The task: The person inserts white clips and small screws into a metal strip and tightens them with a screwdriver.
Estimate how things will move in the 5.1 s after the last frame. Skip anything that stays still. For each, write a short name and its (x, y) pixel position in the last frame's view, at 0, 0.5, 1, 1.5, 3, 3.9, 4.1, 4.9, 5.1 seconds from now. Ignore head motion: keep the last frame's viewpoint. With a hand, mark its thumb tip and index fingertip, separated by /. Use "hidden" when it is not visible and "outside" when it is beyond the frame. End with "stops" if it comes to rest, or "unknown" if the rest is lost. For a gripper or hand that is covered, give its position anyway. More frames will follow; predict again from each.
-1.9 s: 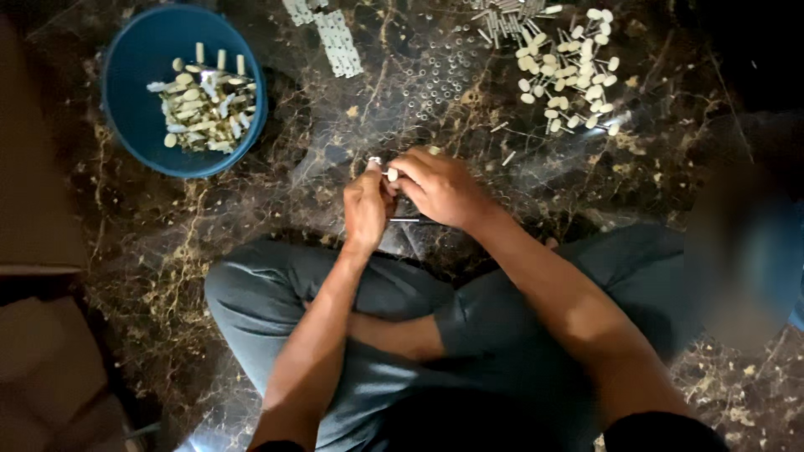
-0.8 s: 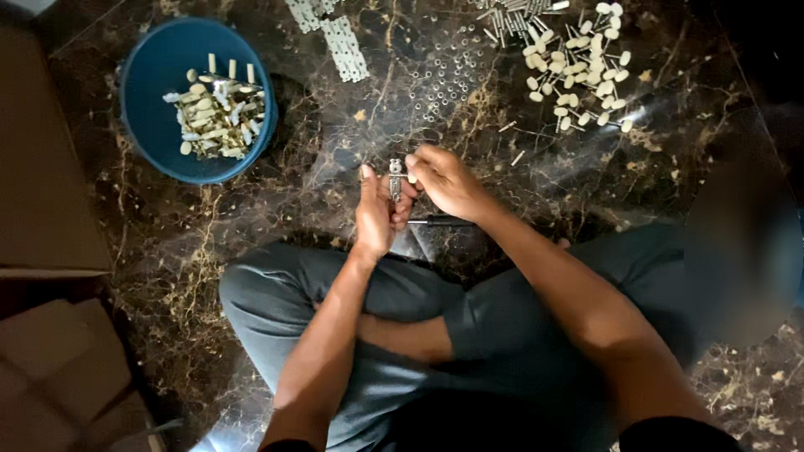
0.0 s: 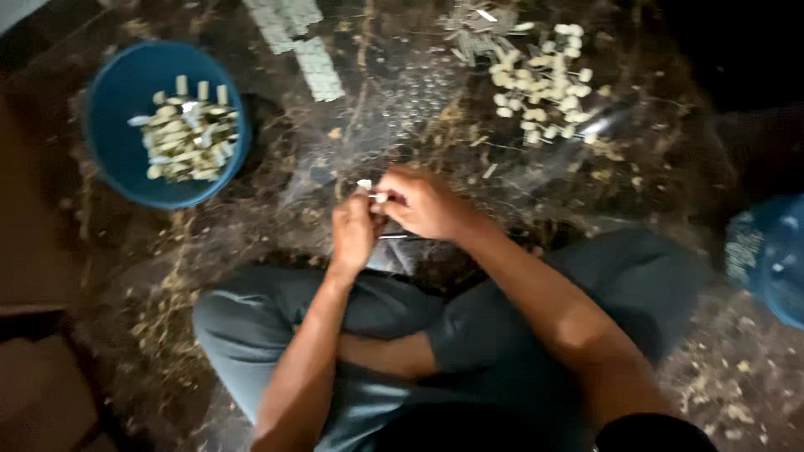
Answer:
metal strip with cream oval-headed peg: (368, 192) (369, 192) (366, 190) (373, 182) (373, 179) (377, 177) (380, 181) (385, 186) (386, 188)
short white cylindrical post: (523, 26) (523, 26) (523, 26) (523, 26) (526, 28) (548, 4) outside hidden hidden
left hand: (362, 191)/(379, 215) (365, 197)/(382, 218) (363, 192)/(382, 216) (366, 180)/(387, 206) (370, 186)/(377, 187) (379, 185)/(383, 188) (380, 191)/(381, 181) (381, 192)/(384, 186) (383, 194)/(384, 187)
right hand: (380, 204)/(382, 196) (386, 197)/(392, 209) (382, 190)/(386, 206) (397, 176)/(400, 178) (543, 17)/(527, 25) outside/(559, 11) (600, 2)/outside (402, 187)/(390, 179) (403, 186)/(391, 182)

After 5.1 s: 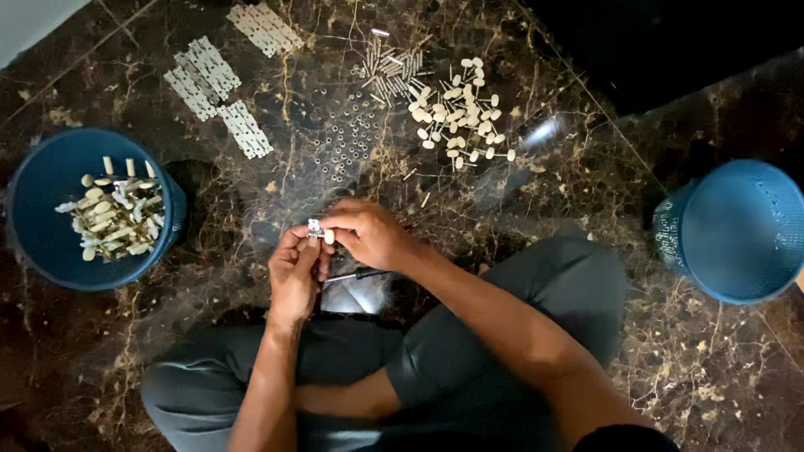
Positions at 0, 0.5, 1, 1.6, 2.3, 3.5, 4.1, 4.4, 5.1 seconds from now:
metal strip with cream oval-headed peg: (315, 232) (318, 232) (321, 233) (326, 243) (335, 242) (317, 233) (320, 233) (315, 239) (313, 238)
small metal gear ring: hidden hidden hidden hidden hidden hidden (323, 212) (312, 233) (307, 232)
left hand: (315, 238)/(316, 231) (319, 240)/(315, 230) (322, 243)/(319, 231) (331, 252)/(336, 237) (332, 250)/(341, 231) (322, 242)/(326, 227) (323, 246)/(327, 231) (322, 242)/(326, 224) (316, 246)/(321, 227)
right hand: (331, 228)/(318, 227) (330, 227)/(318, 226) (327, 230)/(316, 225) (330, 240)/(323, 234) (379, 174)/(361, 162) (353, 193)/(343, 188) (324, 210)/(317, 209) (318, 229)/(307, 232) (321, 226)/(306, 229)

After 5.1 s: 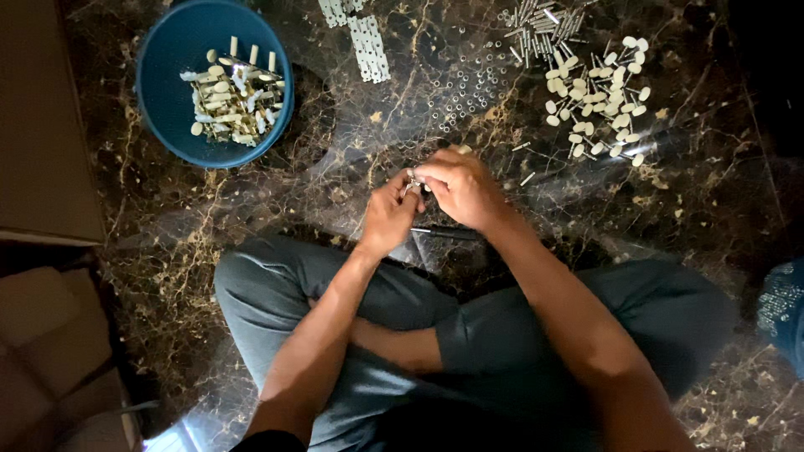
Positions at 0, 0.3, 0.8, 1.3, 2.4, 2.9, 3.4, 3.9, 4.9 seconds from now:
metal strip with cream oval-headed peg: (413, 183) (414, 183) (417, 184) (413, 184) (399, 168) (395, 166) (403, 169) stops
black-handled screwdriver: (442, 232) (442, 232) (442, 232) (442, 232) (442, 232) (420, 221) (439, 171) (440, 163) (431, 172)
left hand: (412, 192)/(422, 175) (410, 193)/(424, 186) (416, 194)/(426, 182) (410, 192)/(422, 188) (403, 182)/(412, 174) (398, 177)/(404, 169) (401, 184)/(409, 169) (401, 183)/(407, 170) (405, 185)/(414, 173)
right hand: (428, 174)/(413, 172) (425, 183)/(418, 186) (424, 177)/(422, 175) (424, 178)/(421, 177) (441, 201)/(439, 198) (425, 231)/(423, 227) (448, 182)/(438, 177) (443, 174)/(438, 171) (440, 187)/(434, 179)

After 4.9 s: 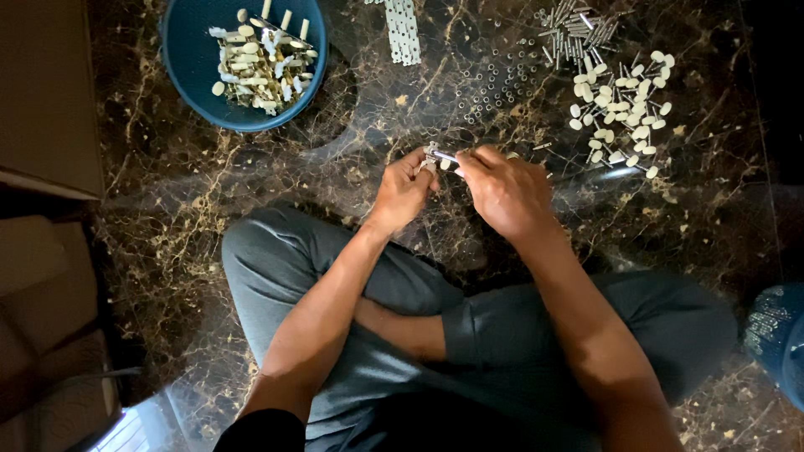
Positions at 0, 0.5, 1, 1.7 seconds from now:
left hand: (428, 169)/(438, 158) (422, 171)/(412, 139) (421, 177)/(408, 144) (416, 163)/(403, 137)
right hand: (468, 173)/(462, 165) (454, 183)/(454, 172) (466, 174)/(457, 170) (462, 180)/(452, 164)

